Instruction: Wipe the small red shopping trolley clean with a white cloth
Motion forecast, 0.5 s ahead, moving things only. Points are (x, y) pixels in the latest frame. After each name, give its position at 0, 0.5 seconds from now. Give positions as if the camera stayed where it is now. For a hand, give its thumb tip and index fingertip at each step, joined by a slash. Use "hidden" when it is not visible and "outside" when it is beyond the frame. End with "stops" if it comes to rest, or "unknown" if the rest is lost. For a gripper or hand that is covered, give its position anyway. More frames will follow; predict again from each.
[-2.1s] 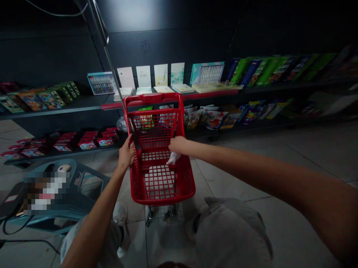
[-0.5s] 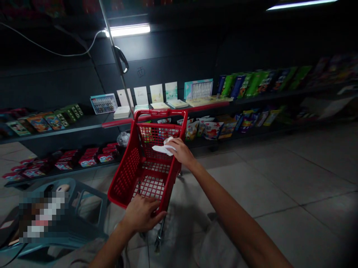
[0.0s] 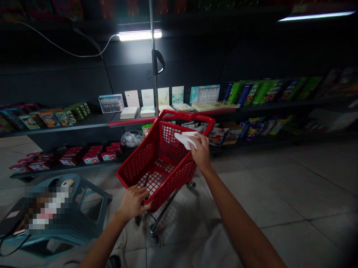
small red shopping trolley: (163, 160) (174, 154)
white cloth: (187, 139) (159, 168)
left hand: (151, 201)/(145, 202) (151, 190)/(150, 187)
right hand: (191, 143)/(188, 138) (168, 171)/(163, 165)

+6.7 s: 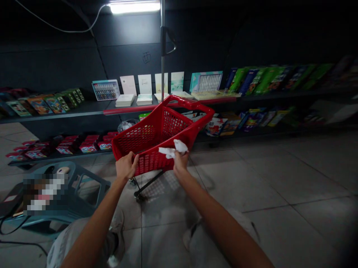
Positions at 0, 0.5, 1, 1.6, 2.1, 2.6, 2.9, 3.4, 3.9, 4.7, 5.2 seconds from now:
small red shopping trolley: (159, 139) (158, 142) (156, 141) (151, 143) (152, 140) (153, 144) (152, 148) (147, 148) (147, 148) (145, 146) (145, 146)
white cloth: (175, 149) (207, 130) (208, 135) (185, 135) (181, 130) (173, 139) (170, 153) (170, 137) (187, 113) (191, 112) (182, 132)
left hand: (138, 156)/(134, 160) (130, 154)/(126, 160) (124, 150)/(122, 156) (117, 150)/(116, 154) (115, 149)/(118, 149) (117, 145)/(118, 141) (153, 156)/(156, 154) (144, 156)/(144, 162) (154, 161)/(146, 159) (151, 161)/(142, 158) (133, 153)/(135, 160)
right hand: (182, 149)/(187, 146) (206, 133)/(209, 130) (209, 138)/(217, 131) (181, 143)/(183, 134) (179, 131)/(182, 127) (180, 138)/(179, 133) (176, 148)/(168, 148) (169, 129)/(163, 130) (184, 109)/(185, 106) (195, 116)/(191, 113) (190, 133)/(184, 131)

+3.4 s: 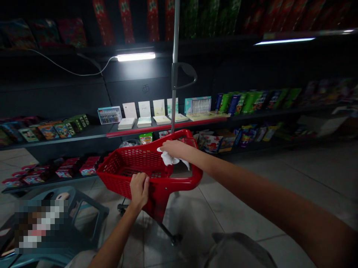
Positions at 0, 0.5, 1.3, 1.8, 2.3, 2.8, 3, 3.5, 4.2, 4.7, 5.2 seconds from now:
small red shopping trolley: (150, 170) (150, 169) (147, 168) (148, 168) (146, 175) (148, 181) (148, 178) (140, 177) (135, 179) (135, 176) (142, 167)
white cloth: (171, 158) (184, 136) (187, 135) (181, 154) (183, 138) (185, 101) (187, 104) (189, 114) (178, 152) (161, 173) (141, 171)
left hand: (147, 178)/(147, 184) (157, 183)/(149, 181) (153, 183)/(145, 180) (137, 175)/(138, 183) (125, 179)/(122, 189) (117, 178)/(117, 187) (116, 174)/(119, 176) (156, 200)/(154, 183) (117, 188)/(121, 188) (100, 182)/(108, 177) (138, 188)/(135, 176)
right hand: (169, 151)/(164, 152) (181, 133)/(182, 130) (191, 139)/(187, 136) (188, 155)/(182, 154) (189, 137)/(186, 133) (187, 101)/(188, 93) (186, 103)/(188, 94) (190, 112)/(190, 104) (179, 151)/(177, 146) (163, 172)/(161, 164) (142, 171)/(140, 161)

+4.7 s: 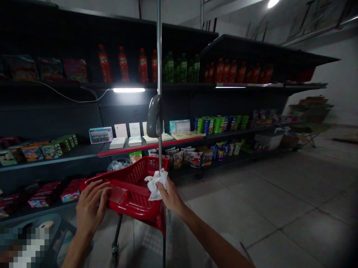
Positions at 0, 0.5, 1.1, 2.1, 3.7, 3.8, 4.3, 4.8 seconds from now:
small red shopping trolley: (136, 188) (141, 180) (147, 180) (146, 176) stops
white cloth: (157, 184) (139, 184) (159, 177) (131, 194) (139, 200) (145, 200) (144, 202) (143, 204)
left hand: (108, 194)/(113, 190) (138, 199)/(136, 188) (123, 188)/(117, 187) (131, 180)/(123, 184) stops
right hand: (158, 183)/(156, 176) (141, 184)/(138, 175) (163, 179)/(159, 171) (136, 198)/(129, 196) (142, 204)/(142, 194) (149, 199)/(146, 197) unknown

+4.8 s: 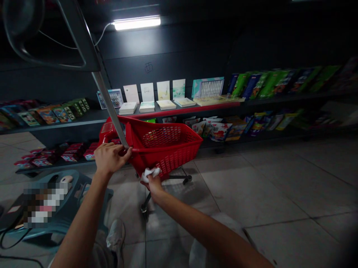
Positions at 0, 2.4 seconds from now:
left hand: (131, 148)/(123, 153) (124, 148)/(118, 149)

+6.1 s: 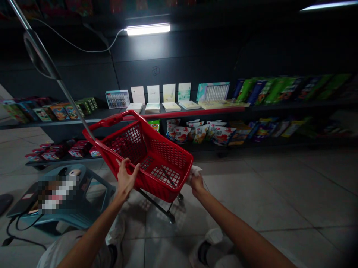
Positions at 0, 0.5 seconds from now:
small red shopping trolley: (143, 158) (148, 164)

